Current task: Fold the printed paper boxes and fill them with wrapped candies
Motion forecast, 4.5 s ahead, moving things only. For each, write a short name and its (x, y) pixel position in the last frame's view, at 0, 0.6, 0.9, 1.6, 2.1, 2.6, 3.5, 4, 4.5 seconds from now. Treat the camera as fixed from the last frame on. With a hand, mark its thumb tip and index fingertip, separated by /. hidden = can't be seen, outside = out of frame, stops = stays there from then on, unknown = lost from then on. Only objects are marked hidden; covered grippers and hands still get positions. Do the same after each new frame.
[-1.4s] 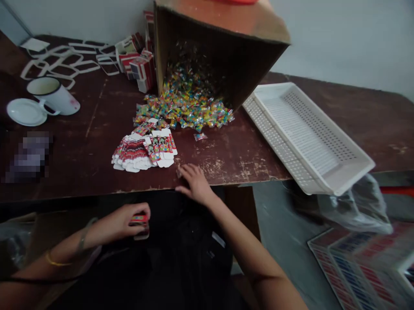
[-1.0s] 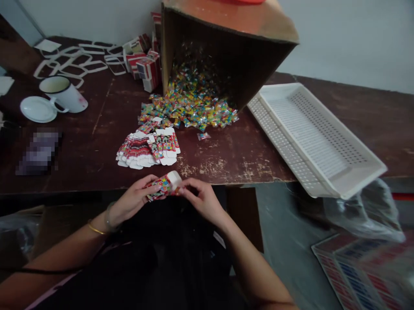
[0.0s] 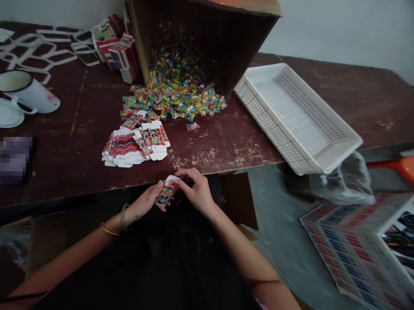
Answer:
colorful printed paper box: hidden hidden hidden (158, 137) (146, 171) (163, 193) (166, 213) (159, 216) hidden
left hand: (164, 182)/(173, 192) (170, 182)/(177, 182) (171, 182)/(178, 180) (156, 168)/(162, 165) (151, 164)/(158, 160) (172, 197)/(172, 195) (163, 209)/(165, 200) (161, 221)/(169, 198) unknown
right hand: (176, 181)/(174, 179) (170, 185)/(166, 182) (175, 177)/(170, 174) (178, 153)/(170, 141) (159, 174)/(153, 166) (165, 190)/(165, 189) (166, 213)/(164, 211) (165, 220)/(155, 214) (200, 119)/(199, 114)

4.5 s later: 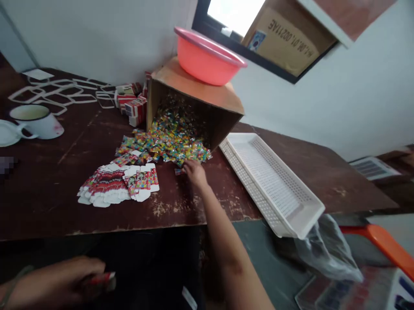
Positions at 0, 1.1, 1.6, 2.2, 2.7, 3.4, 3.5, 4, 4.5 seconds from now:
colorful printed paper box: hidden (140, 227) (145, 225) (146, 235) hidden hidden hidden hidden hidden
colorful printed paper box: hidden hidden hidden hidden (140, 182) (133, 223) (133, 230) (139, 232) (144, 238)
clear-wrapped candy packet: (180, 171) (157, 220) hidden hidden hidden hidden hidden hidden hidden
right hand: (187, 166)/(186, 161) (155, 219)/(155, 215) (144, 226)/(141, 220) (158, 230)/(154, 218) (146, 193)/(143, 179) (140, 218)/(139, 207) (142, 217)/(141, 208) (143, 233)/(141, 231) (156, 229)/(158, 223)

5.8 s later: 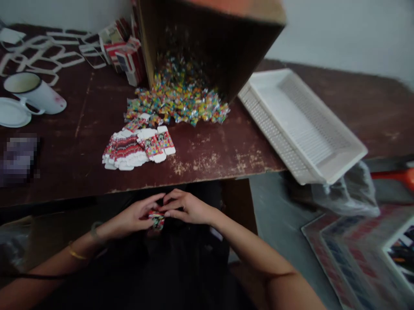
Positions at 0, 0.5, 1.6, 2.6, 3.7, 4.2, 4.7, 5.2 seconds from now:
colorful printed paper box: (157, 220) (140, 190) (162, 184) (161, 202) hidden hidden hidden hidden
colorful printed paper box: (166, 140) (166, 140) (166, 140) (166, 140) (157, 146) (162, 166) (161, 180) (165, 181)
clear-wrapped candy packet: hidden (213, 124) (205, 150) stops
left hand: (155, 221)/(165, 195) (141, 196)/(145, 190) (160, 173)/(171, 186) (170, 198)/(175, 200) (152, 173)/(158, 169) (169, 166)/(174, 163) (171, 183)/(170, 181) (174, 186)/(173, 180)
right hand: (167, 212)/(159, 205) (215, 131)/(217, 122) (176, 178)/(174, 172) (174, 192)/(171, 188) (163, 148)/(158, 138) (164, 184)/(160, 178) (166, 177)/(168, 171) (170, 181)/(170, 178)

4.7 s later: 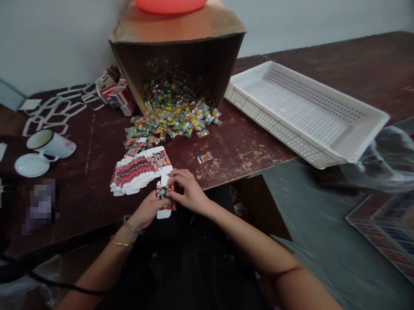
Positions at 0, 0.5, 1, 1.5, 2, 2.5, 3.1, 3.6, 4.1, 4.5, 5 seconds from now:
colorful printed paper box: (164, 196) (168, 196) (176, 224) (174, 228) (175, 222) (180, 224) (180, 229) (183, 235) (181, 240) stops
left hand: (173, 197)/(173, 196) (177, 200)/(176, 193) (180, 225)/(191, 227) (182, 244)/(189, 238) (182, 222)/(180, 230) (177, 220)/(178, 212) (183, 238)/(177, 215) (177, 233)/(182, 231) (181, 233)/(191, 223) (181, 242)/(190, 225) (182, 238)/(189, 225)
right hand: (167, 192)/(168, 185) (172, 196)/(172, 193) (178, 219)/(179, 217) (179, 233)/(178, 233) (182, 225)/(180, 225) (181, 216)/(186, 198) (186, 223)/(187, 228) (189, 225)/(187, 237) (181, 234)/(177, 235) (188, 244)/(179, 238) (188, 244)/(178, 237)

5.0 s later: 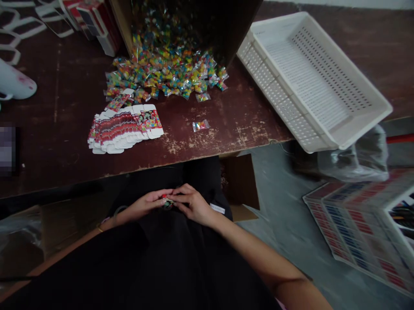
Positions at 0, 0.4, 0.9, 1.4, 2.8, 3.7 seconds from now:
colorful printed paper box: (167, 202) (145, 200) (157, 163) (161, 170) (150, 172) (239, 169)
clear-wrapped candy packet: (201, 125) (198, 126) (183, 166) (166, 157) hidden hidden
left hand: (168, 202)/(175, 191) (140, 200)/(145, 193) (161, 167)/(164, 158) (162, 170)/(168, 167) (151, 166)/(163, 164) (147, 156)/(154, 150)
right hand: (173, 207)/(164, 201) (199, 128)/(199, 116) (184, 167)/(180, 161) (166, 160)/(160, 159) (155, 164)/(147, 160) (244, 152)/(239, 150)

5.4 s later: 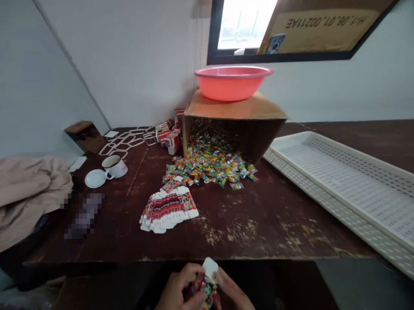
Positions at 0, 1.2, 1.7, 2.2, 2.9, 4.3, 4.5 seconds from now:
colorful printed paper box: (205, 286) outside outside (188, 287) (192, 254) (193, 270) (197, 270)
clear-wrapped candy packet: (237, 185) (237, 185) (237, 185) (226, 214) (208, 235) hidden hidden
left hand: (205, 296)/(206, 275) outside outside unknown
right hand: (216, 272)/(210, 276) (197, 303)/(192, 302) (201, 308)/(187, 298) (219, 237)/(222, 215) (208, 240)/(202, 234) (200, 252)/(197, 251) (202, 250)/(197, 254)

